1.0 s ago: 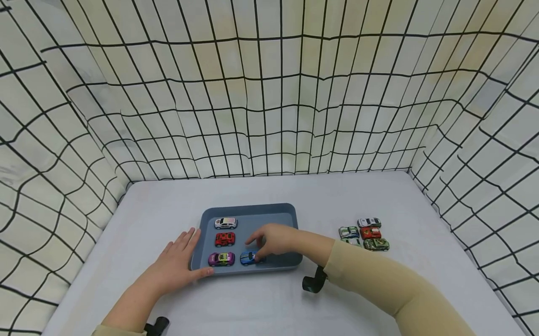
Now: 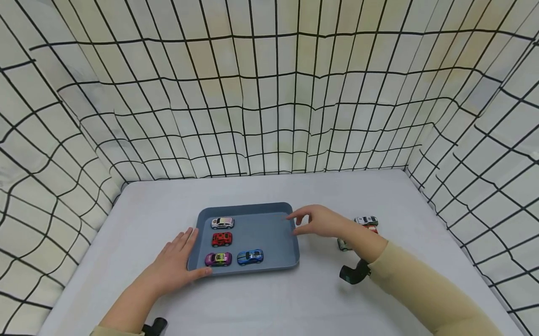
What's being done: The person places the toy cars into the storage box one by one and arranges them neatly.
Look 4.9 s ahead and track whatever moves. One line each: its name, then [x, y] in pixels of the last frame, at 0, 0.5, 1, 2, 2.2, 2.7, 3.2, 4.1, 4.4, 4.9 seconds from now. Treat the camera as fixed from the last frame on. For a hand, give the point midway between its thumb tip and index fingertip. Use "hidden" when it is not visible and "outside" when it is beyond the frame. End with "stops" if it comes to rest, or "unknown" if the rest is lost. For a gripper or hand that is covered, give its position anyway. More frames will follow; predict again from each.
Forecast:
white toy car with green and blue stripes: [346, 231] [346, 231] [346, 231] [346, 228] [346, 227] [344, 226] [347, 225] [337, 222] [331, 220] [313, 217]
right hand: [280, 226] [311, 224] [332, 227] [333, 230] [332, 229] [331, 225] [332, 226] [323, 221] [316, 218] [299, 217]

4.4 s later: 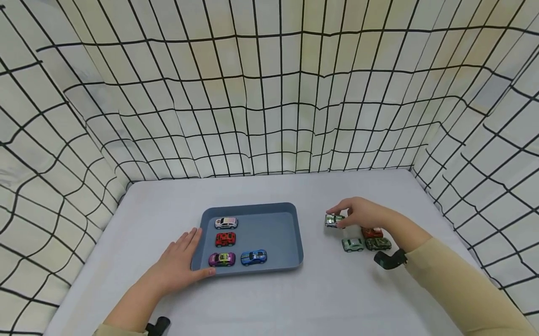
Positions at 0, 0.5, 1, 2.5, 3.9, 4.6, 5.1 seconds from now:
white toy car with green and blue stripes: [335, 220] [317, 218] [291, 220] [252, 238] stops
right hand: [320, 219] [302, 218] [276, 220] [237, 237] [272, 223] [310, 234] [331, 238]

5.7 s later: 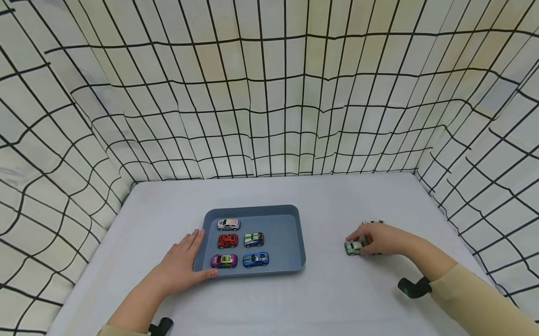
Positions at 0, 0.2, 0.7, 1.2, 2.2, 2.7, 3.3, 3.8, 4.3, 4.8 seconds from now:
mint green toy car: [355, 246] [355, 247] [350, 246] [342, 240] [298, 222] [275, 217] [261, 222] [254, 224] stops
right hand: [342, 246] [341, 246] [337, 244] [329, 239] [283, 221] [261, 217] [246, 222] [239, 223] stops

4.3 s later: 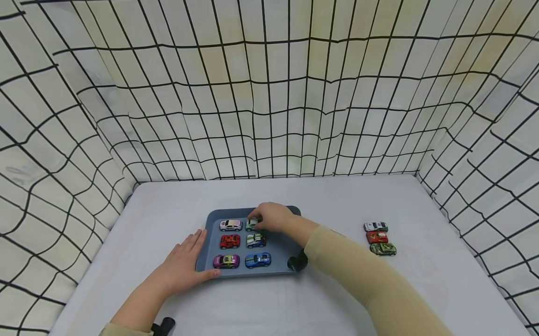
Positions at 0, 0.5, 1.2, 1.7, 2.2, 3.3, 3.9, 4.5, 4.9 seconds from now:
right hand: [241, 223] [244, 222] [270, 220] [304, 219] [342, 218] [360, 224] [360, 225] [361, 221] [350, 218]

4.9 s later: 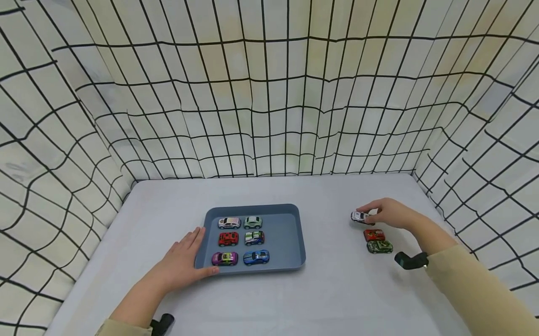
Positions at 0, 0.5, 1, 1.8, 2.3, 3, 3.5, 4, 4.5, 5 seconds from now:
white and black toy police car: [363, 217] [334, 220] [302, 227] [286, 248] [287, 253] stops
right hand: [347, 216] [320, 219] [290, 225] [271, 246] [272, 252] [273, 250] [278, 241] [303, 229] [336, 227] [358, 231]

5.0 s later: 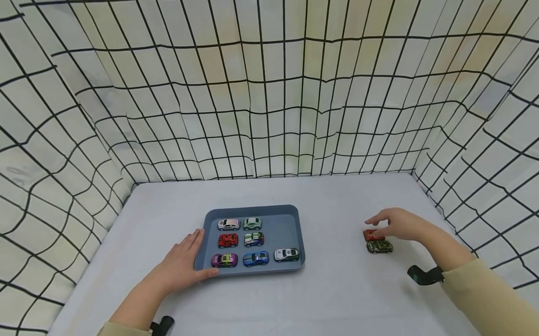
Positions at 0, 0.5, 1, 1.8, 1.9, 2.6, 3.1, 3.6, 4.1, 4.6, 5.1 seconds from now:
red-orange toy car: [374, 234] [374, 234] [373, 235] [365, 228] [363, 227] [324, 223] [298, 223] [278, 229] [281, 234] stops
right hand: [358, 231] [360, 234] [359, 235] [348, 227] [346, 226] [310, 221] [283, 223] [262, 228] [265, 233] [267, 236] [267, 231]

